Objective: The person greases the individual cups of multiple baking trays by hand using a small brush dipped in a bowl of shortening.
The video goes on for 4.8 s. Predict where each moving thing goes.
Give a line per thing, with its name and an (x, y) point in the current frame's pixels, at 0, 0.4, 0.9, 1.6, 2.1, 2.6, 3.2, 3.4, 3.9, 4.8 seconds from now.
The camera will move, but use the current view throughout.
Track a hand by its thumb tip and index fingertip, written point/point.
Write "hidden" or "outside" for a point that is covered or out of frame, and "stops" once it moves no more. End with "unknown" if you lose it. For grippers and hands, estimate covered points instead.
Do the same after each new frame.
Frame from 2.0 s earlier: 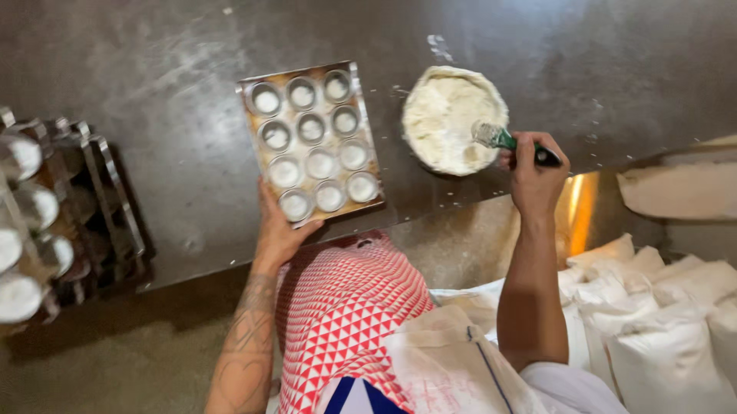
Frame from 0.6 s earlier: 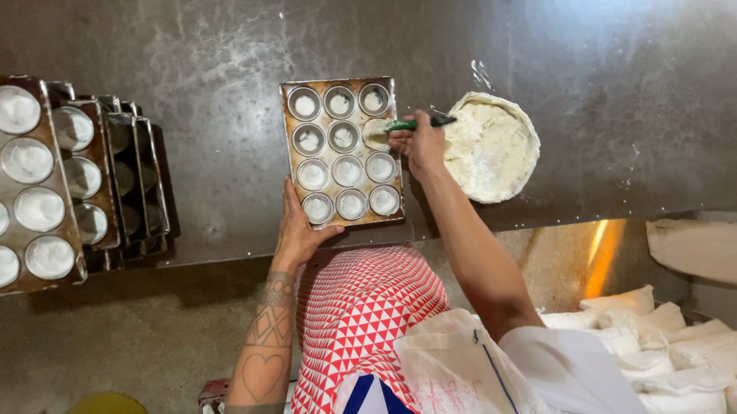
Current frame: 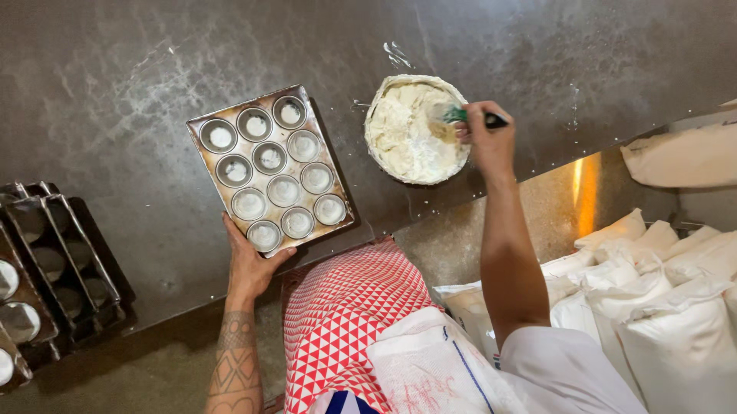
green-handled pastry brush: (463, 116) (421, 133) (278, 172) (334, 145) (439, 129) (253, 190) (255, 152) (289, 151) (439, 106) (282, 118)
right hand: (473, 106)/(464, 111) (436, 123)/(428, 126) (300, 186)/(279, 184) (370, 141)/(346, 139) (433, 123)/(437, 125) (290, 202)/(257, 202) (253, 131)/(249, 146) (322, 149)/(301, 147) (447, 94)/(444, 101) (274, 132)/(284, 124)

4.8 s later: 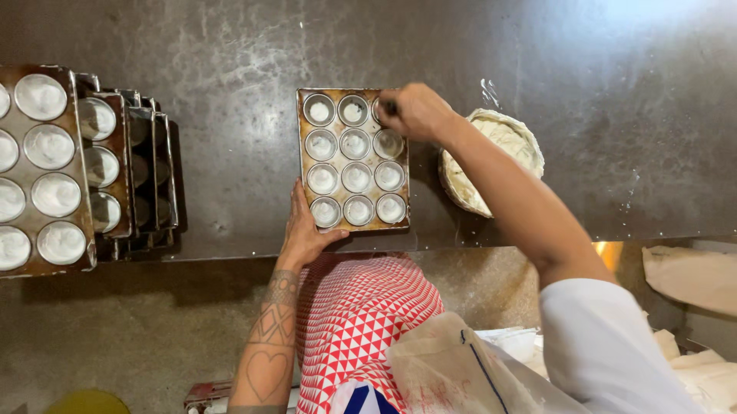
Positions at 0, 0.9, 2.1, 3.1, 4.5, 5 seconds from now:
green-handled pastry brush: (388, 109) (538, 149) (369, 93) (527, 154) (394, 125) (402, 206)
left hand: (348, 236)/(295, 180) (348, 235)/(296, 178) (348, 240)/(295, 184) (350, 237)/(297, 181) (351, 242)/(298, 187) (328, 235)/(302, 218)
right hand: (377, 120)/(387, 115) (546, 140)/(539, 146) (363, 75)/(372, 97) (538, 142)/(529, 149) (433, 129)/(405, 121) (433, 204)/(409, 200)

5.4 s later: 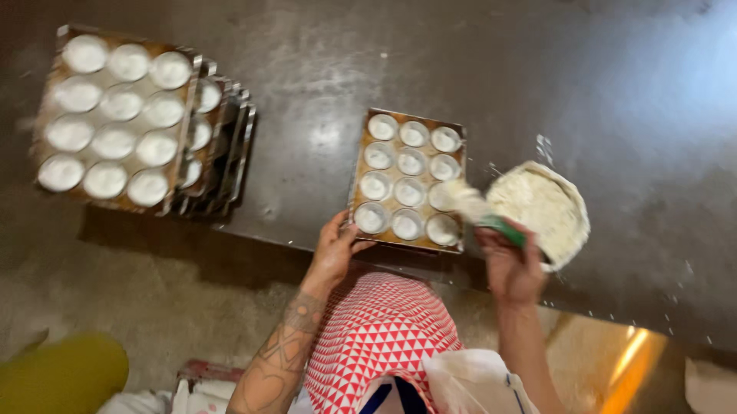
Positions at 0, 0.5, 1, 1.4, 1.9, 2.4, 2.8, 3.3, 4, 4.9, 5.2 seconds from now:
green-handled pastry brush: (491, 222) (523, 212) (507, 214) (507, 214) (500, 214) (495, 214) (485, 236) (583, 207) (453, 227) (579, 244) (559, 227)
twelve-cup metal muffin tray: (411, 178) (167, 96) (146, 118) (152, 113) stops
twelve-cup metal muffin tray: hidden (411, 185) (411, 185) (411, 185) (411, 185) (411, 185) (411, 185) (412, 172) (417, 162) stops
left hand: (354, 225)/(357, 209) (211, 195)/(183, 181) (192, 189)/(171, 183) (174, 226)/(116, 240) (164, 202)/(126, 203) (185, 199)/(160, 191) (274, 217)/(266, 209) (389, 238)/(354, 181) (395, 229)/(361, 174) (374, 215)/(363, 176) (384, 227)/(357, 172)
right hand: (536, 233)/(506, 216) (567, 231)/(535, 216) (549, 225)/(520, 208) (545, 229)/(519, 210) (536, 224)/(511, 210) (532, 224)/(506, 209) (507, 241)/(492, 232) (592, 198)/(583, 205) (455, 257)/(449, 238) (597, 242)/(580, 241) (566, 223)/(554, 224)

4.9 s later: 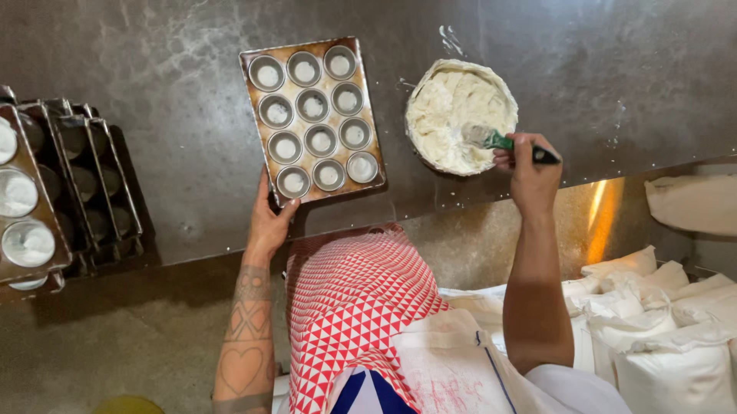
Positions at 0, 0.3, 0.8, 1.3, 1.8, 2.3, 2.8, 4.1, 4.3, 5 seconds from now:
green-handled pastry brush: (507, 143) (485, 130) (355, 197) (343, 158) (481, 135) (500, 122) (303, 199) (479, 122) (448, 144) (373, 119)
left hand: (299, 202)/(269, 167) (317, 208)/(260, 166) (317, 206)/(261, 162) (316, 206)/(261, 162) (314, 207)/(262, 162) (313, 207)/(259, 163) stops
right hand: (523, 134)/(507, 138) (490, 124)/(480, 129) (392, 221)/(358, 209) (336, 146)/(340, 162) (505, 132)/(489, 128) (515, 112)/(500, 118) (330, 216)/(310, 212) (487, 112)/(479, 118) (458, 138)/(454, 133) (381, 97)/(371, 116)

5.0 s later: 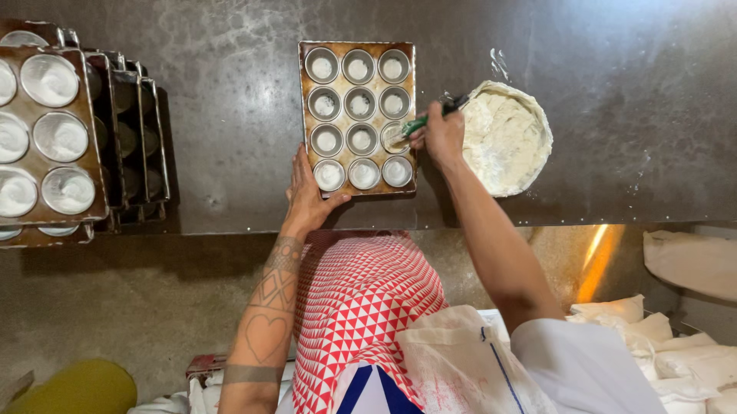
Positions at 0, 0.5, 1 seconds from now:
green-handled pastry brush: (421, 122) (554, 147) (508, 143)
right hand: (434, 102)/(419, 119) (576, 144)/(559, 142) (510, 142)/(507, 136)

